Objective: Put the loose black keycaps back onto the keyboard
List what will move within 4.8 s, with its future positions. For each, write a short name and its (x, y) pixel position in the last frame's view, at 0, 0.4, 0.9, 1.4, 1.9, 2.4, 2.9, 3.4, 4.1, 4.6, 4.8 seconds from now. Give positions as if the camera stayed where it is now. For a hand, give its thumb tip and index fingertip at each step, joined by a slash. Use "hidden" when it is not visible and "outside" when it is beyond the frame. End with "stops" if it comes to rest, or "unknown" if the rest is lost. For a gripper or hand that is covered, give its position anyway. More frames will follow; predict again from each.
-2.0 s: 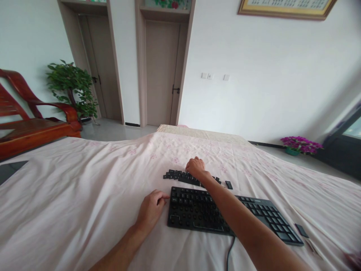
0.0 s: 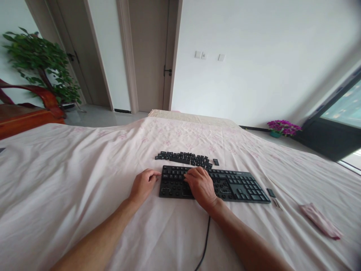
black keycap: hidden hidden hidden hidden (182, 152) (180, 151) (188, 176) (189, 177) hidden hidden hidden
right hand: (186, 179)/(185, 179) (185, 179)/(185, 180) (191, 184)/(184, 181) (189, 151)/(183, 151) (183, 152)/(182, 151) (182, 152)/(181, 150) (190, 177)/(188, 175) (190, 178)/(191, 181) (196, 155)/(190, 154) (185, 150)/(185, 150) (185, 149)/(184, 149)

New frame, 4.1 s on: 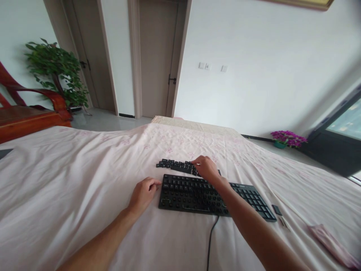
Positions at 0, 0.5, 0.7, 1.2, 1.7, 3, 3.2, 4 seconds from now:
black keycap: hidden hidden (185, 160) (184, 159) (190, 167) (193, 189) (193, 189) hidden
right hand: (198, 165)/(192, 163) (187, 159)/(187, 159) (186, 158)/(185, 158) (185, 158)/(185, 158) (193, 167)/(191, 166) (197, 192)/(194, 191) (200, 195)/(193, 190) (193, 158)/(194, 161)

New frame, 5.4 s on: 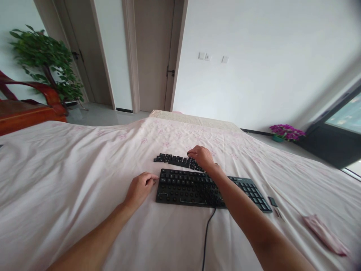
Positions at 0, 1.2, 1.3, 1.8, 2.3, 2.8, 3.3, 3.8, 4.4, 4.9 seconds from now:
black keycap: (188, 155) (197, 184) (197, 183) (196, 184) (197, 183) (197, 183) hidden hidden hidden hidden
black keycap: hidden hidden hidden hidden hidden hidden hidden (191, 156) (190, 154) (204, 184)
right hand: (190, 155)/(189, 155) (199, 185)/(197, 185) (200, 185)/(198, 183) (198, 185)/(197, 184) (199, 185)/(198, 186) (201, 188)/(197, 187) (207, 171)/(199, 168) (192, 156)/(191, 155) (191, 154)/(191, 155) (207, 186)/(203, 182)

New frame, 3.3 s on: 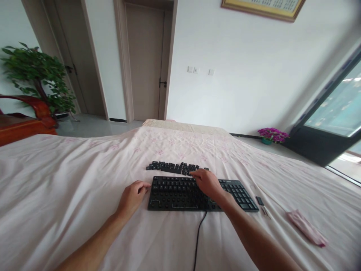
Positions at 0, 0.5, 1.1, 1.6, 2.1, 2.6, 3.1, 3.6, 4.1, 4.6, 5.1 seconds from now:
black keycap: hidden (182, 162) (181, 160) (194, 188) (192, 187) (192, 188) (191, 187) hidden hidden hidden hidden
black keycap: hidden hidden hidden hidden hidden hidden hidden hidden (185, 164) (186, 161) (198, 187)
right hand: (197, 175)/(189, 173) (183, 162)/(182, 161) (182, 160)/(182, 161) (197, 189)/(193, 186) (193, 190)/(192, 188) (194, 190)/(193, 191) (202, 190)/(192, 188) (188, 162)/(187, 161) (186, 163)/(186, 163) (187, 161)/(187, 162) (200, 189)/(197, 186)

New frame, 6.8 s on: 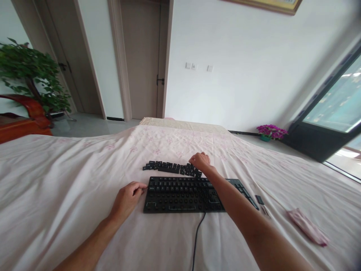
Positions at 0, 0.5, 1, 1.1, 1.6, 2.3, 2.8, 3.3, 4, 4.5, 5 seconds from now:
black keycap: hidden (185, 162) (186, 160) (187, 160) (201, 187) (199, 188) hidden hidden hidden hidden hidden
black keycap: hidden hidden hidden hidden hidden hidden hidden (190, 163) (191, 163) (207, 187) (203, 189)
right hand: (192, 161)/(192, 163) (187, 161)/(187, 160) (187, 161)/(187, 161) (189, 162)/(188, 162) (204, 191)/(202, 189) (205, 195)/(201, 194) (200, 165)/(196, 165) (191, 162)/(191, 162) (192, 163)/(191, 161) (209, 188)/(206, 186) (206, 190)/(203, 190)

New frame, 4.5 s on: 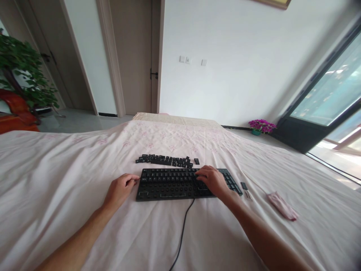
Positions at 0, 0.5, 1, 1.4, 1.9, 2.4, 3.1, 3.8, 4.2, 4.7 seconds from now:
black keycap: hidden hidden hidden hidden (188, 158) (187, 156) (203, 180) (199, 176) stops
right hand: (199, 177)/(196, 175) (195, 178)/(193, 178) (199, 182)/(191, 179) (204, 172)/(194, 169) (189, 156)/(189, 156) (187, 156)/(187, 155) (206, 179)/(203, 180) (201, 179)/(200, 180) (199, 179)/(199, 181) (205, 186)/(196, 177)

